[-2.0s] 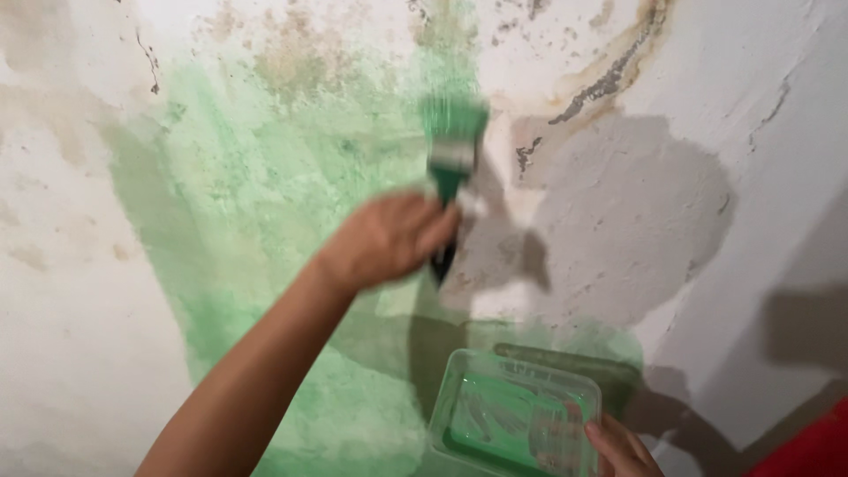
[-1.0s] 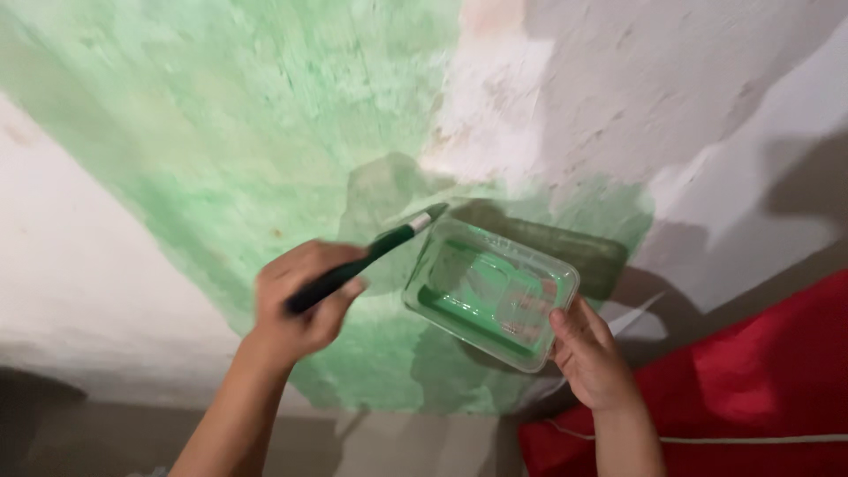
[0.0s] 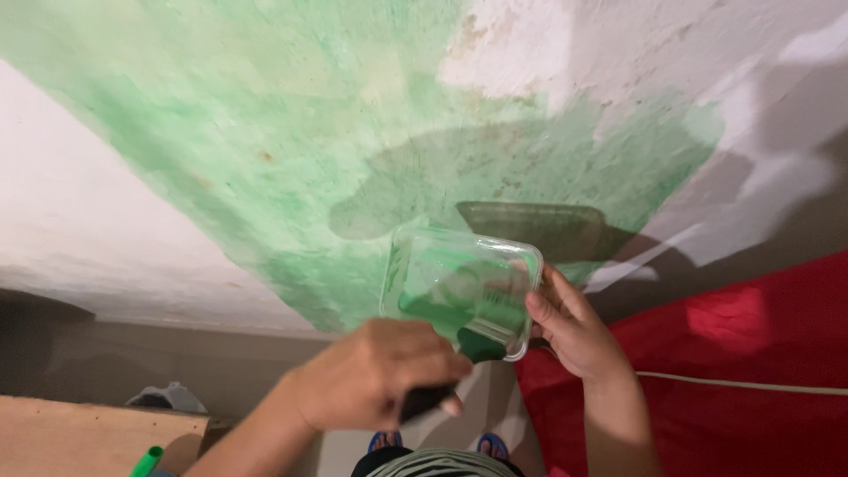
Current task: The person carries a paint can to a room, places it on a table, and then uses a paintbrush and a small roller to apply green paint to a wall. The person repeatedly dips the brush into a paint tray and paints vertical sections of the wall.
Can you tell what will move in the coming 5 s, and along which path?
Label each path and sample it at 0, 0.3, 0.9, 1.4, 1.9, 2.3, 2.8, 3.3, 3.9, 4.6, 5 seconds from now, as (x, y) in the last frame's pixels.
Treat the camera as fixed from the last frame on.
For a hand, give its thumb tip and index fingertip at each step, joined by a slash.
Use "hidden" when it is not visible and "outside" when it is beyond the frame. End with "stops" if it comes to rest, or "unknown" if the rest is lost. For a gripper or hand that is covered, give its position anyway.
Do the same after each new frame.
green-handled paintbrush: (464, 355) (405, 291) (440, 262) outside outside outside (539, 86) outside outside outside outside
clear plastic paint tray: (461, 291) (468, 299) (464, 291) (561, 85) (586, 89) (560, 136) (563, 213) (551, 197) (543, 217) (527, 243) (520, 245)
left hand: (463, 414)/(465, 374) (398, 305)/(394, 288) (405, 211)/(414, 231) outside outside outside (521, 131)/(528, 117) outside outside outside (427, 32)/outside
right hand: (534, 292)/(517, 264) (542, 299)/(520, 265) (542, 286)/(523, 269) (750, 17)/(654, 24) (751, 44)/(688, 36) (678, 130)/(630, 124) (667, 210)/(625, 208) (652, 202)/(611, 186) (634, 219)/(599, 201) (615, 243)/(585, 234) (610, 238)/(577, 231)

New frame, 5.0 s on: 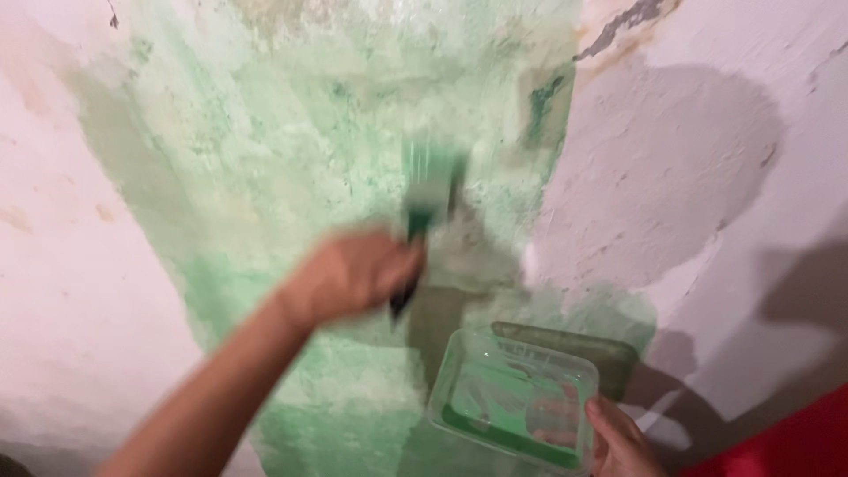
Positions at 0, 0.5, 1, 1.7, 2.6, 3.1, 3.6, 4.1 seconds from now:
green-handled paintbrush: (420, 220) (391, 49) (380, 265) (363, 358) (548, 465) (544, 357) outside (753, 106)
clear plastic paint tray: (513, 400) (488, 388) (484, 402) (497, 412) (571, 456) (610, 396) (739, 163) (648, 321)
left hand: (408, 251)/(432, 234) (392, 78)/(385, 66) (376, 288)/(374, 294) (350, 391)/(355, 387) (549, 451)/(535, 446) (496, 318)/(506, 333) outside (740, 143)/(752, 132)
right hand: (593, 394)/(566, 385) (566, 380)/(539, 368) (558, 394)/(533, 382) (571, 414)/(553, 391) (662, 451)/(621, 416) (724, 404)/(682, 388) outside/(808, 132) (762, 329)/(715, 325)

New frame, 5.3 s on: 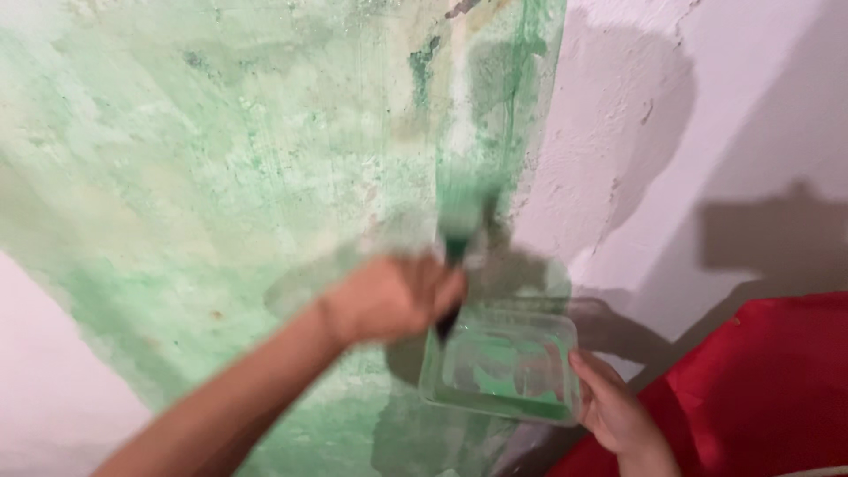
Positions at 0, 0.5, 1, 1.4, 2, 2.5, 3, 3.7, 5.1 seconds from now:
green-handled paintbrush: (456, 246) (489, 21) (461, 251) (505, 240) (475, 91) (462, 316) (466, 176) (537, 147) outside
clear plastic paint tray: (501, 364) (500, 361) (503, 365) (512, 390) (500, 375) (507, 400) (500, 376) (509, 403) outside
left hand: (460, 290)/(450, 282) (486, 28)/(478, 32) (447, 270)/(455, 271) (508, 281)/(502, 273) (453, 95)/(446, 93) (440, 345)/(448, 335) (444, 205)/(474, 194) (526, 194)/(547, 169) outside
right hand: (580, 356)/(552, 346) (582, 359)/(555, 348) (585, 361)/(557, 346) (591, 383)/(564, 367) (576, 374)/(551, 360) (583, 390)/(560, 376) (581, 375)/(555, 365) (588, 409)/(565, 395) outside/(465, 437)

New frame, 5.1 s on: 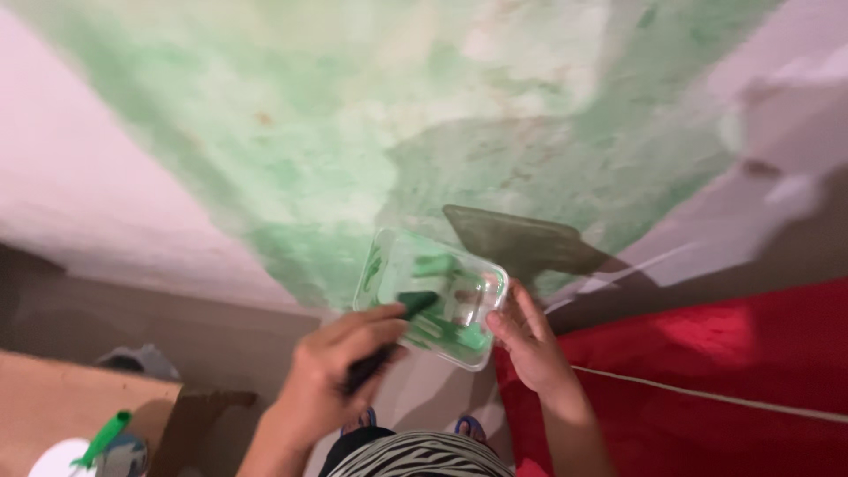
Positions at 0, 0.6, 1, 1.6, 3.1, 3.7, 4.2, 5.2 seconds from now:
green-handled paintbrush: (400, 318) (345, 353) (271, 381) (345, 314) outside outside (770, 28) hidden
clear plastic paint tray: (432, 297) (372, 326) (358, 329) (369, 333) (618, 172) (627, 166) (581, 217) (575, 210)
left hand: (402, 356)/(402, 327) (345, 400)/(339, 374) (266, 403)/(269, 382) (329, 287)/(336, 288) outside outside (726, 58)/(772, 74) outside
right hand: (496, 313)/(493, 275) (438, 318)/(430, 284) (418, 322)/(410, 287) (422, 314)/(415, 294) (757, 187)/(716, 173) (764, 188)/(705, 176) (689, 235)/(652, 215) (672, 242)/(639, 220)

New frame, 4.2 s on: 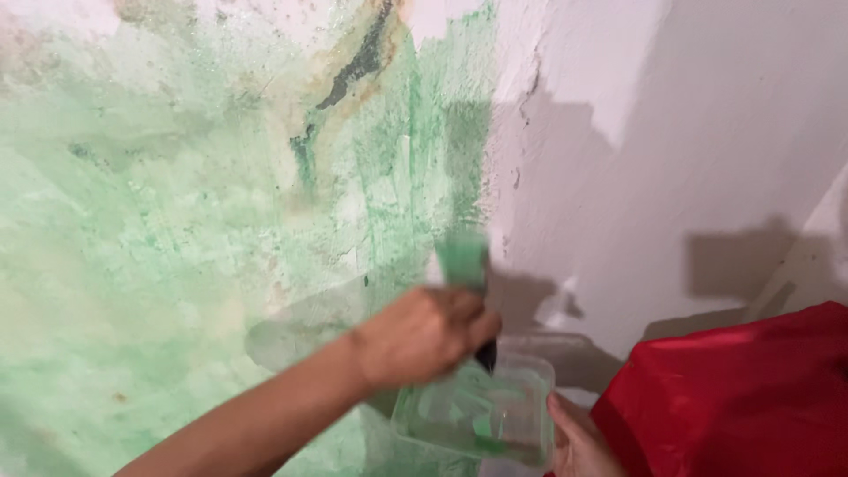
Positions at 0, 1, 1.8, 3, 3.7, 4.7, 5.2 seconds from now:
green-handled paintbrush: (473, 297) (506, 83) (540, 119) (500, 364) outside outside outside
clear plastic paint tray: (474, 408) (468, 404) (465, 419) (496, 460) outside outside outside
left hand: (461, 316)/(487, 320) (485, 95)/(489, 98) (520, 139)/(536, 123) (490, 401)/(505, 387) outside outside outside
right hand: (556, 396)/(527, 386) (549, 407)/(522, 392) (549, 420)/(522, 401) (565, 460)/(544, 435) outside/(419, 474) outside outside

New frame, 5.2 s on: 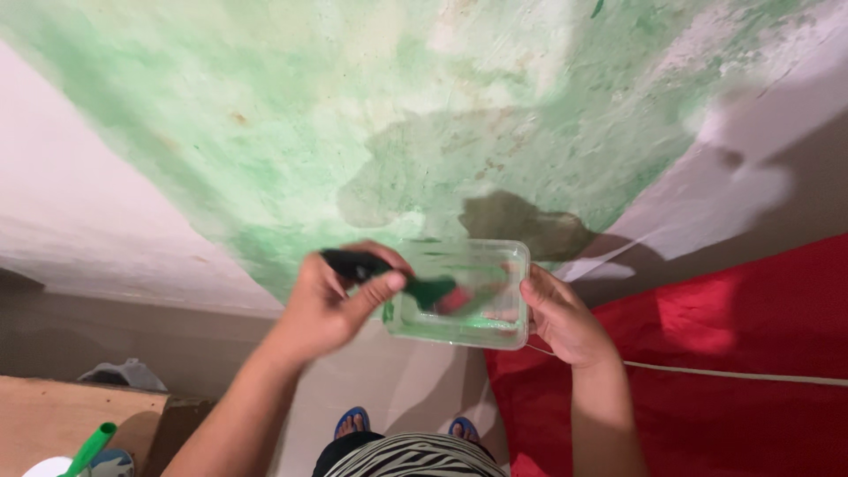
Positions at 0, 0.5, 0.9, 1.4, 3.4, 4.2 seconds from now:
green-handled paintbrush: (413, 286) (405, 279) (445, 253) outside hidden outside
clear plastic paint tray: (457, 293) (457, 299) (467, 284) (595, 193) (547, 221) (558, 195)
left hand: (410, 283)/(411, 280) (410, 257)/(406, 256) (437, 202)/(439, 200) outside unknown
right hand: (528, 282)/(505, 264) (535, 280)/(499, 268) (555, 280)/(531, 262) (708, 209)/(658, 195) (631, 243)/(606, 224) (656, 205)/(622, 195)

